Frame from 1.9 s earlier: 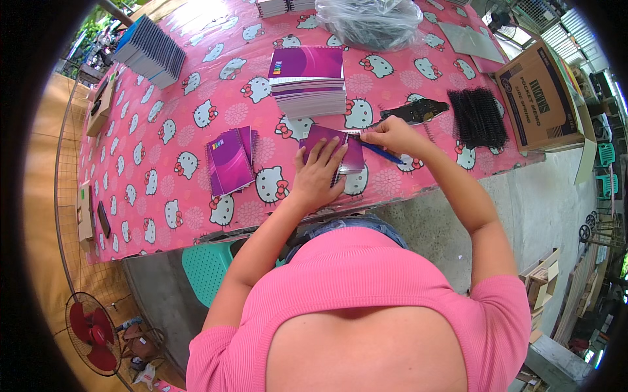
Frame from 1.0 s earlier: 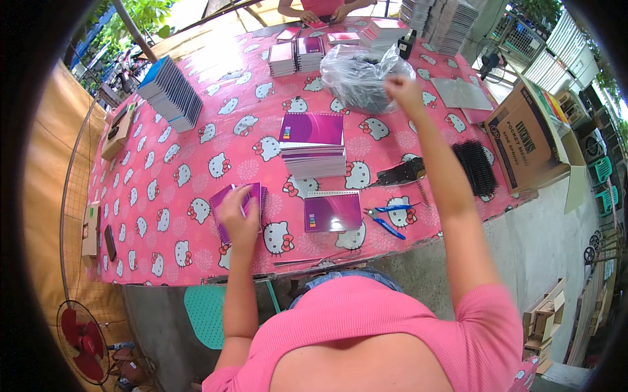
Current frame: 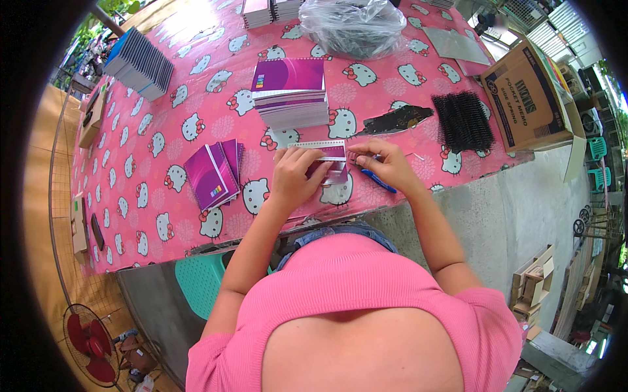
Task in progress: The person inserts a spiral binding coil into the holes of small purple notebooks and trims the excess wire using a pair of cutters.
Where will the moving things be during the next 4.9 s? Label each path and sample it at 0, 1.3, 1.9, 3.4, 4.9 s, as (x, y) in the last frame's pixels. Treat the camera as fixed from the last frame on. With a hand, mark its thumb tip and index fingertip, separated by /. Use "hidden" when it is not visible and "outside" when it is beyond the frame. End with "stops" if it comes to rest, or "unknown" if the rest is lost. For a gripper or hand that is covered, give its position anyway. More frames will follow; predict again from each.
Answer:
black spiral binding coil: (367, 156) (364, 152) (359, 158) (327, 141) (318, 147)
left hand: (327, 164)/(323, 156) (327, 160)/(323, 150) (327, 163)/(322, 153) (325, 150)/(322, 137) (311, 158)/(302, 144)
right hand: (357, 160)/(351, 152) (337, 154)/(342, 146) (371, 131)/(370, 126) (335, 154)/(335, 138) (324, 151)/(326, 142)

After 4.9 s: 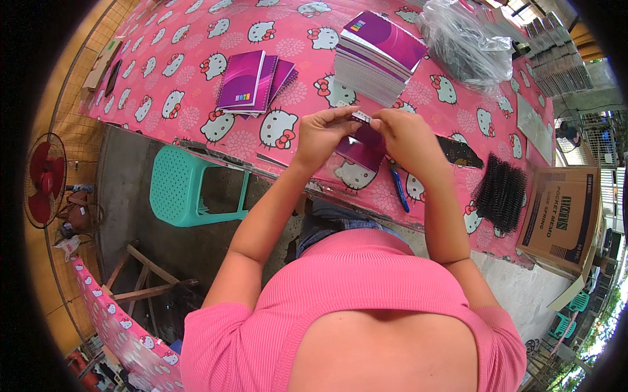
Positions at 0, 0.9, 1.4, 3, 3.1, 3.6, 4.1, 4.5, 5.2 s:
blue-handled wire cutters: (397, 181) (402, 175) (401, 180) (415, 146) (413, 147) (416, 146) (412, 175) (422, 179) (422, 179)
small purple notebook: (370, 127) (386, 126) (372, 132) (364, 141) (365, 141) (365, 141) (362, 141) (299, 105) (295, 72)
black spiral binding coil: (371, 120) (390, 119) (380, 135) (380, 152) (380, 152) (380, 152) (379, 157) (305, 83) (275, 65)
left hand: (355, 125)/(356, 107) (362, 127)/(362, 114) (357, 152)/(362, 145) (372, 170)/(387, 149) (373, 170)/(387, 149) (374, 169)/(387, 149) (372, 169)/(391, 152) (270, 95)/(306, 71) (251, 52)/(249, 38)
right hand: (374, 127)/(381, 121) (398, 178)/(410, 163) (397, 189)/(404, 169) (407, 156)/(418, 141) (408, 157)/(420, 147) (412, 154)/(423, 142) (410, 177)/(425, 157) (408, 130)/(405, 118) (323, 52)/(327, 48)

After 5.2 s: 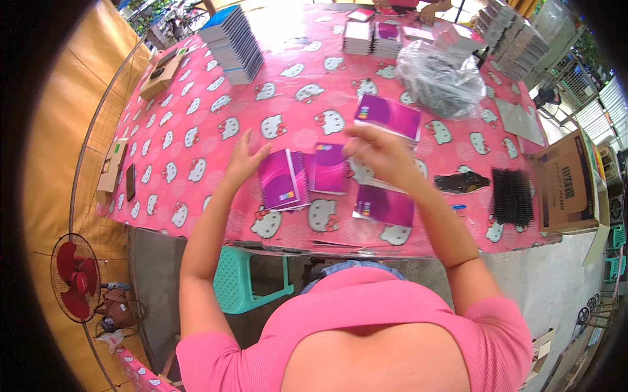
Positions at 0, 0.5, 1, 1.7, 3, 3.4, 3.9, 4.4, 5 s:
small purple notebook: (280, 178) (289, 179) (284, 181) (287, 195) hidden hidden hidden hidden hidden
small purple notebook: (330, 169) (336, 172) (337, 170) (298, 177) (285, 188) (297, 186) (285, 185) (332, 21) (388, 0)
small pile of purple spiral notebooks: (293, 179) (301, 181) (300, 182) (294, 188) (284, 188) (296, 182) (286, 182) (330, 18) (391, 4)
left hand: (273, 150)/(265, 136) (296, 168)/(286, 157) (287, 166)/(290, 159) (299, 169)/(303, 159) (302, 228)/(308, 155) (295, 208)/(293, 171) (285, 204)/(285, 166) (267, 23)/(301, 23) outside/(377, 4)
right hand: (349, 148)/(346, 140) (326, 179)/(352, 152) (332, 172)/(358, 153) (295, 178)/(316, 161) (283, 199)/(305, 175) (278, 202)/(306, 173) (276, 198)/(303, 171) (361, 26)/(412, 14) (433, 114)/(443, 108)

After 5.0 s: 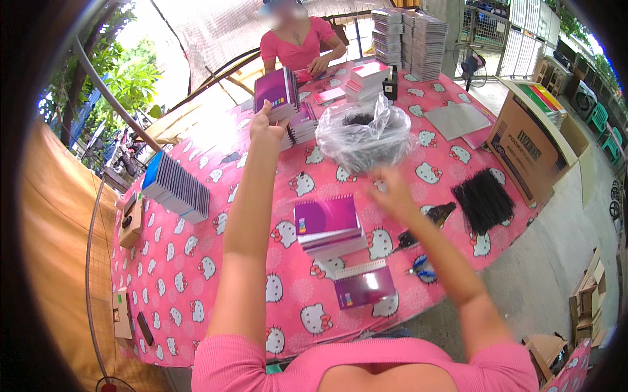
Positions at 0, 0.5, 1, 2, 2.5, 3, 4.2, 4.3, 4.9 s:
small purple notebook: (275, 94) (285, 109) (299, 110) (295, 111) (293, 110) (293, 110) hidden hidden hidden
small pile of purple spiral notebooks: (279, 96) (288, 112) (302, 115) (297, 117) (296, 117) (296, 117) hidden hidden hidden
black spiral binding coil: hidden hidden hidden hidden hidden (465, 201) (404, 269) stops
left hand: (264, 97)/(269, 101) (276, 110)/(277, 111) (284, 101)/(288, 112) (275, 95)/(288, 111) (281, 103)/(275, 112) (360, 269)/(368, 257) (383, 280)/(376, 276) (380, 274)/(373, 270) (382, 279)/(374, 274)
right hand: (363, 189)/(371, 174) (375, 228)/(380, 222) (379, 225)/(386, 219) (316, 88)/(299, 113) (303, 75)/(310, 88) (456, 195)/(463, 193) (398, 275)/(392, 267) stops

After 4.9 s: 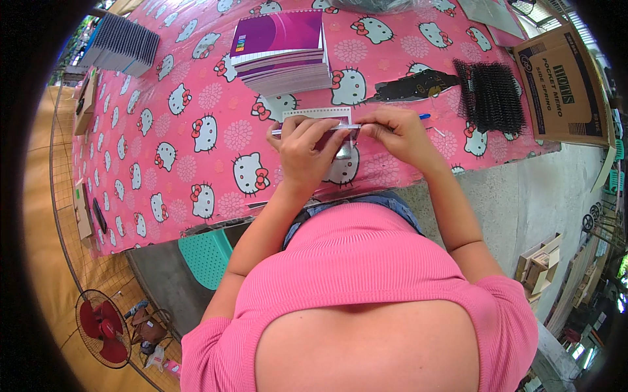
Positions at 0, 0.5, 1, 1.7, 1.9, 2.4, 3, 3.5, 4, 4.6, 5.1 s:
small purple notebook: (319, 134) (319, 134) (319, 134) (321, 136) (322, 132) (325, 133) (319, 130) (326, 134) (328, 132) (337, 128) (336, 127)
black spiral binding coil: (375, 126) (373, 127) (369, 126) (356, 132) (350, 129) (344, 128) (325, 123) (324, 128) (318, 126) (347, 119) (357, 114)
left hand: (344, 132)/(335, 122) (341, 135)/(334, 123) (342, 135)/(336, 125) (339, 139)/(333, 105) (339, 137)/(327, 96) (335, 128)/(322, 83) (310, 130)/(305, 114) (312, 132)/(308, 114) (311, 136)/(310, 119) (315, 129)/(314, 114) (315, 130)/(312, 113)
right hand: (362, 135)/(361, 119) (355, 129)/(360, 121) (353, 128)/(359, 125) (357, 146)/(366, 132) (349, 143)/(358, 133) (346, 143)/(348, 124) (331, 139)/(339, 125) (328, 150)/(334, 134) (326, 146)/(330, 135) (322, 123)/(323, 117) (324, 124)/(324, 115)

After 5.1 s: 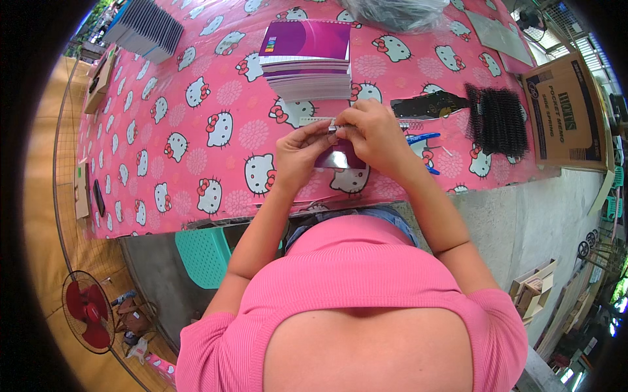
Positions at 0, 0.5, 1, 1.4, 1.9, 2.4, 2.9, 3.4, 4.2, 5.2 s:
blue-handled wire cutters: (417, 148) (410, 155) (380, 168) (374, 188) (404, 150) (403, 148) (403, 149) (404, 148) (422, 151) (423, 154)
small purple notebook: (351, 137) (359, 124) (357, 131) (356, 132) (349, 152) (349, 151) (349, 151) (350, 151) (352, 149) (213, 154)
black spiral binding coil: (373, 126) (360, 115) (367, 126) (370, 128) (370, 160) (371, 160) (370, 161) (370, 164) (367, 165) (199, 154)
left hand: (330, 138)/(329, 121) (339, 132)/(334, 116) (349, 152)/(350, 136) (346, 158)/(352, 147) (366, 175)/(372, 149) (363, 172)/(371, 149) (362, 172)/(372, 150) (364, 171)/(373, 149) (366, 176)/(375, 145) (261, 140)/(253, 127)
right hand: (340, 132)/(342, 125) (415, 167)/(417, 142) (380, 182)/(385, 154) (382, 179)/(362, 186) (400, 160)/(406, 138) (401, 159)/(405, 137) (398, 159)/(410, 141) (400, 159)/(415, 145) (413, 153)/(428, 140) (387, 62)/(400, 62)

